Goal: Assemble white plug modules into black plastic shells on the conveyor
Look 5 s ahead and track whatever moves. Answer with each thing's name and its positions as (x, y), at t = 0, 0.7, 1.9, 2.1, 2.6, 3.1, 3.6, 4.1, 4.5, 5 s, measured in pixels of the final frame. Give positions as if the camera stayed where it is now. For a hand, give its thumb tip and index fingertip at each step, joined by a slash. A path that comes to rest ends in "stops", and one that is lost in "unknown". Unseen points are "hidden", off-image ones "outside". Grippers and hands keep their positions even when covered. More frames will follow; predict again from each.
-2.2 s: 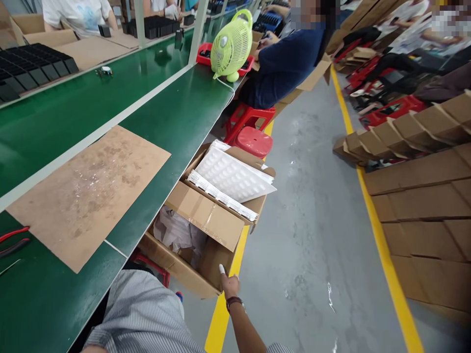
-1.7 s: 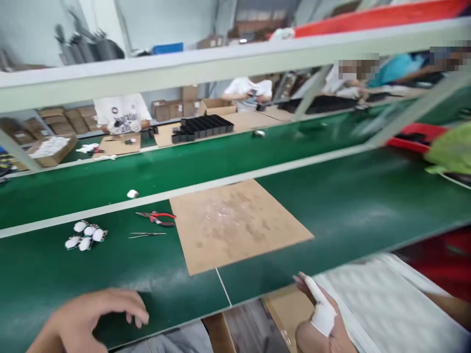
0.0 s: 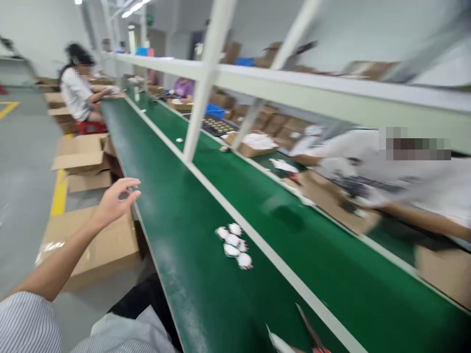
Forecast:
taped cardboard carton of black shells: (90, 245) (94, 244) (94, 237) (92, 241) (90, 240) (89, 237) (93, 234) (96, 232) (96, 229) (91, 242)
metal tweezers: hidden (119, 266) (69, 248) (103, 238) (133, 227) (138, 229) (136, 229) (136, 230) (136, 231) (129, 233)
left hand: (137, 193)/(137, 185) (44, 267)/(36, 269) (49, 264)/(45, 267) (48, 263)/(42, 268) (45, 258)/(38, 263) (80, 244)/(83, 239) (116, 225)/(109, 228) (123, 226)/(121, 225) (118, 227)/(114, 233) (93, 229)/(96, 231)

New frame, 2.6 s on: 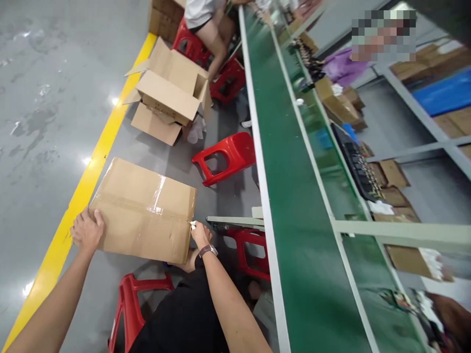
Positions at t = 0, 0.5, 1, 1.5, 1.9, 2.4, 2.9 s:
taped cardboard carton of black shells: (144, 211) (149, 213) (156, 215) (159, 214) (165, 218) (151, 224) (152, 227)
metal tweezers: (191, 225) (201, 235) (199, 232) (198, 234) (198, 235) (192, 237) (200, 225)
left hand: (98, 211)/(87, 207) (139, 220)/(142, 213) (181, 217)/(170, 212) (187, 224)/(182, 217) (197, 242)/(185, 239) (158, 209)/(158, 211) (161, 203)/(163, 203)

